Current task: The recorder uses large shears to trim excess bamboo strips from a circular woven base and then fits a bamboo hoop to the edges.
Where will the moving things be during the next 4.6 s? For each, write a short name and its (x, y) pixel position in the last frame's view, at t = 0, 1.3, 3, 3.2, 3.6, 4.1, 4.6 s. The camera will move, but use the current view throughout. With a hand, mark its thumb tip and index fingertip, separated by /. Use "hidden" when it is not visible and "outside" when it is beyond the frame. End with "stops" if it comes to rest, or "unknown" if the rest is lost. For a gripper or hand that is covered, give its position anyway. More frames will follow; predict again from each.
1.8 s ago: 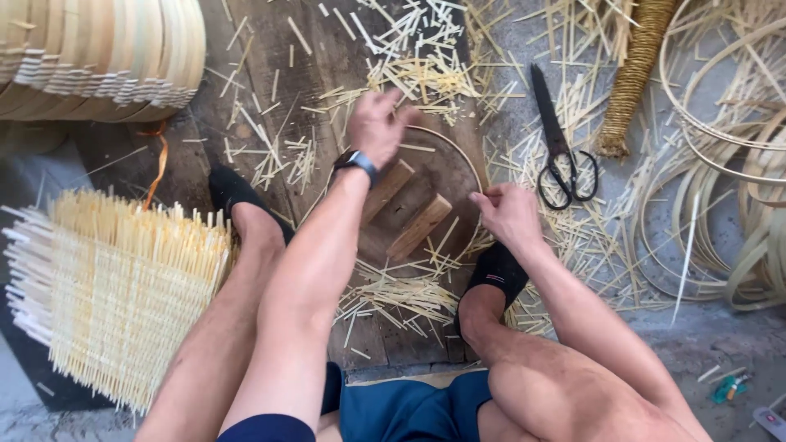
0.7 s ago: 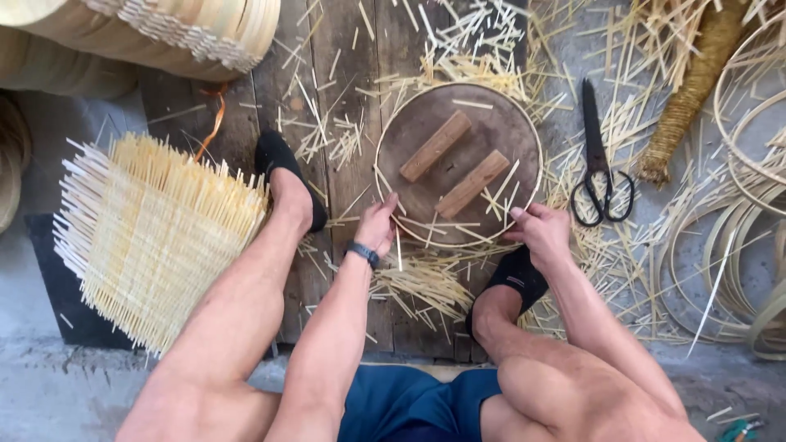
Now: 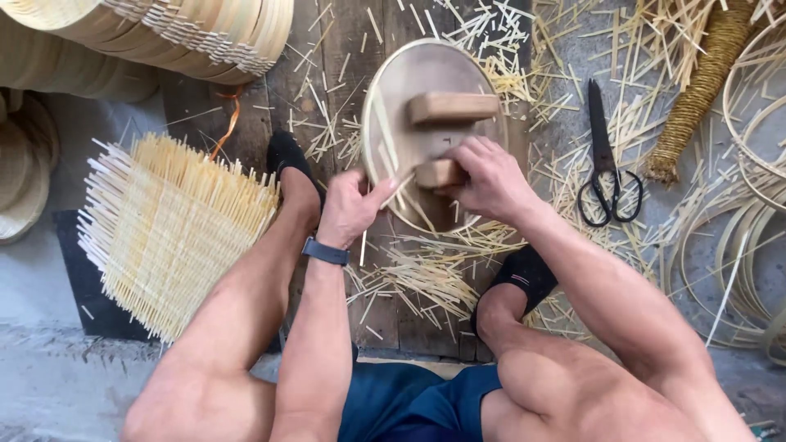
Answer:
round woven bamboo tray: (424, 135) (399, 123) (54, 22) (43, 20) (48, 19) (74, 14) hidden
round wooden mold with two handles: (440, 138) (491, 164) (451, 157) stops
left hand: (398, 186)/(390, 191) (292, 125)/(311, 124) outside outside outside/(118, 3) (253, 274)/(202, 239) (232, 293)/(207, 268)
right hand: (446, 196)/(453, 151) (511, 219)/(493, 211) (499, 242)/(492, 235) (499, 241)/(491, 235) (498, 242)/(492, 236) (497, 245)/(491, 239) (493, 243)/(485, 237)

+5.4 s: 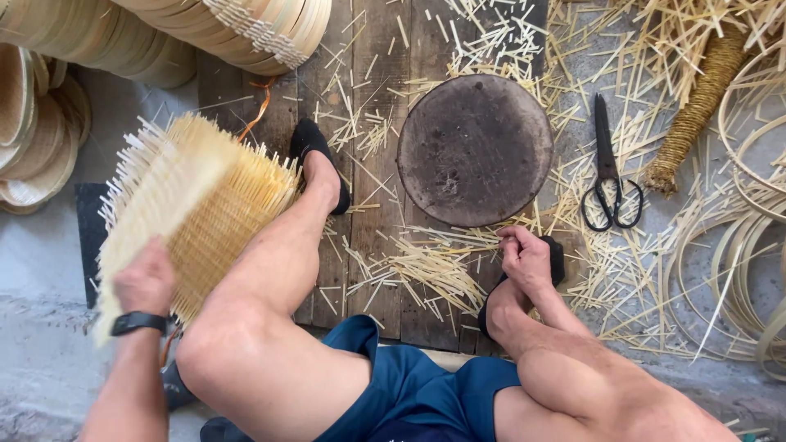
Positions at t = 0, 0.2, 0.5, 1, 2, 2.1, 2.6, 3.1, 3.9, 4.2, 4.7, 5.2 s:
woven bamboo mat: (166, 215) (117, 163) (198, 202) (198, 198) (505, 142) (503, 144) (499, 137) (492, 143) (499, 149) stops
bamboo hoop: (759, 129) (759, 129) (759, 129) (759, 129) (759, 129) (759, 129) (759, 129) outside (649, 236) (592, 265) (542, 84) (514, 122)
left hand: (161, 251)/(160, 240) (130, 246)/(134, 246) (260, 246)/(230, 223) (261, 246)/(240, 226) (448, 238)/(470, 206) (459, 236)/(476, 211) (412, 145)/(407, 138) (414, 144)/(406, 132) (528, 40)/(588, 114) (489, 60)/(501, 153) (393, 69)/(426, 85) (389, 76)/(397, 113)
right hand: (512, 237)/(502, 232) (513, 237)/(502, 231) (512, 237)/(501, 231) (513, 238)/(502, 232) (620, 160)/(588, 147) (592, 163)/(579, 151) (578, 161)/(578, 144) (777, 171)/(772, 175) (559, 127)/(669, 107) (522, 128)/(593, 140) (776, 39)/(700, 64) (695, 61)/(650, 91)

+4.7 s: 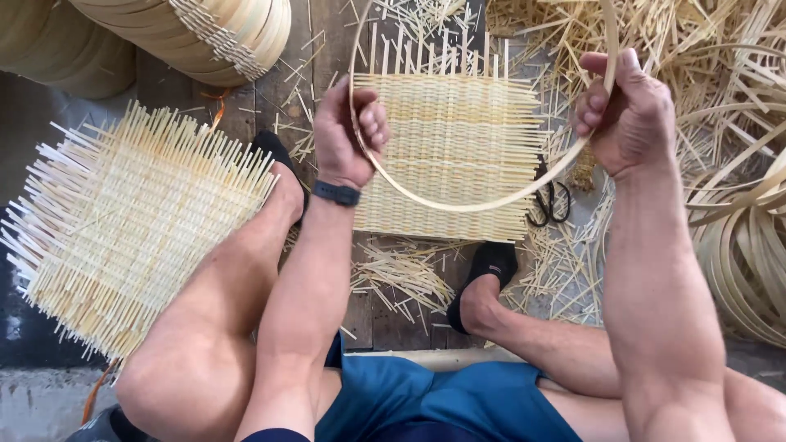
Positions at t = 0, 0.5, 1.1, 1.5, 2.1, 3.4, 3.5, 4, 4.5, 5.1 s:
woven bamboo mat: (442, 153) (442, 153) (442, 153) (442, 153) (442, 153) (448, 137) (446, 136) (437, 136) (434, 143) (430, 139)
bamboo hoop: (481, 80) (458, 117) (426, 147) (431, 146) (431, 154) (444, 147) (446, 141) (437, 138) stops
left hand: (336, 77)/(368, 92) (329, 86)/(340, 121) (350, 161)/(345, 154) (356, 160)/(350, 150) (360, 174)/(354, 164) (426, 95)/(426, 91) (427, 95)/(427, 93) (420, 88)/(411, 103) (417, 92)/(409, 114) (363, 119)/(355, 132)
right hand: (634, 46)/(586, 67) (581, 67)/(552, 92) (495, 159)/(499, 149) (497, 156)/(501, 149) (494, 165)/(503, 160) (409, 221)/(409, 188) (433, 171)/(429, 152) (444, 94)/(445, 99) (474, 104)/(470, 136) (374, 104)/(397, 114)

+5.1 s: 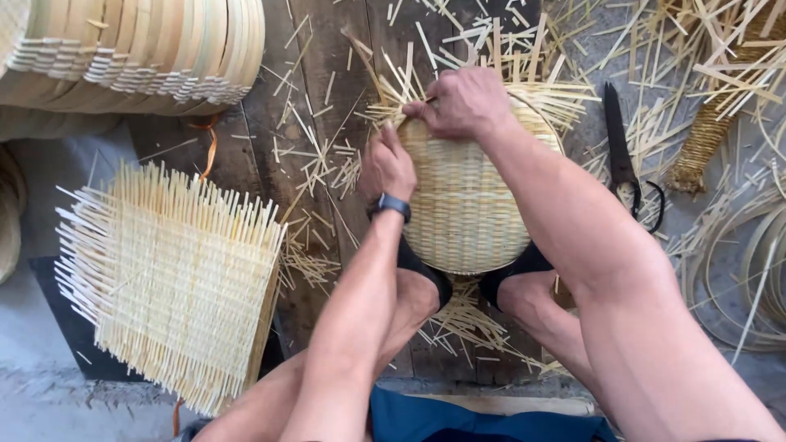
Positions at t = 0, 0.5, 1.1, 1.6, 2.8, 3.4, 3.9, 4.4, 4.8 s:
round wooden mold with two handles: hidden hidden hidden (495, 164) (487, 186) (484, 188) (479, 199) stops
woven bamboo mat: (473, 178) (473, 187) (482, 159) (493, 190) (487, 189) (480, 190) (474, 199) stops
bamboo hoop: (475, 179) (474, 187) (482, 158) (489, 207) (487, 188) (484, 190) (478, 200) stops
large black shears: (621, 166) (621, 166) (621, 166) (621, 166) (583, 167) (572, 142) (559, 140) (580, 159) (575, 153)
left hand: (389, 122)/(384, 128) (381, 124)/(379, 134) (393, 144)/(386, 146) (324, 145)/(367, 135) (522, 194)/(446, 141) (511, 210)/(455, 140) (495, 231)/(476, 141) (499, 237)/(496, 147) (480, 249)/(513, 160)
right hand: (402, 107)/(436, 108) (512, 110)/(518, 95) (580, 180)/(594, 166) (667, 155)/(612, 156) (592, 200)/(645, 192) (597, 157)/(637, 158) (605, 155)/(627, 159) (594, 188)/(637, 180) (607, 174)/(627, 183)

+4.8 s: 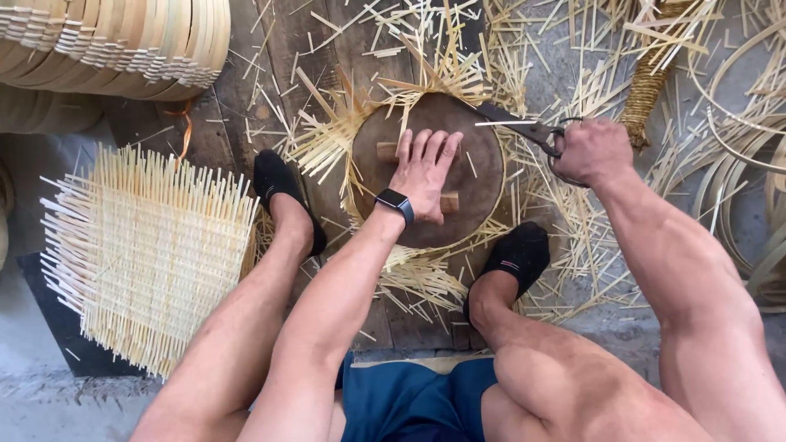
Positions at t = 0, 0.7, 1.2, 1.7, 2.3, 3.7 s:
large black shears: (531, 130) (527, 131) (522, 127) (523, 123) (514, 127) (556, 119)
left hand: (439, 222)/(456, 130) (462, 150)/(385, 136) (466, 164)/(397, 129) (467, 192)/(416, 127) (456, 209)/(424, 136) (406, 110)/(380, 73)
right hand: (556, 143)/(577, 150) (555, 162)/(568, 155) (551, 137)/(573, 142) (556, 130)/(581, 144) (530, 131)/(557, 106) (557, 135)/(590, 125)

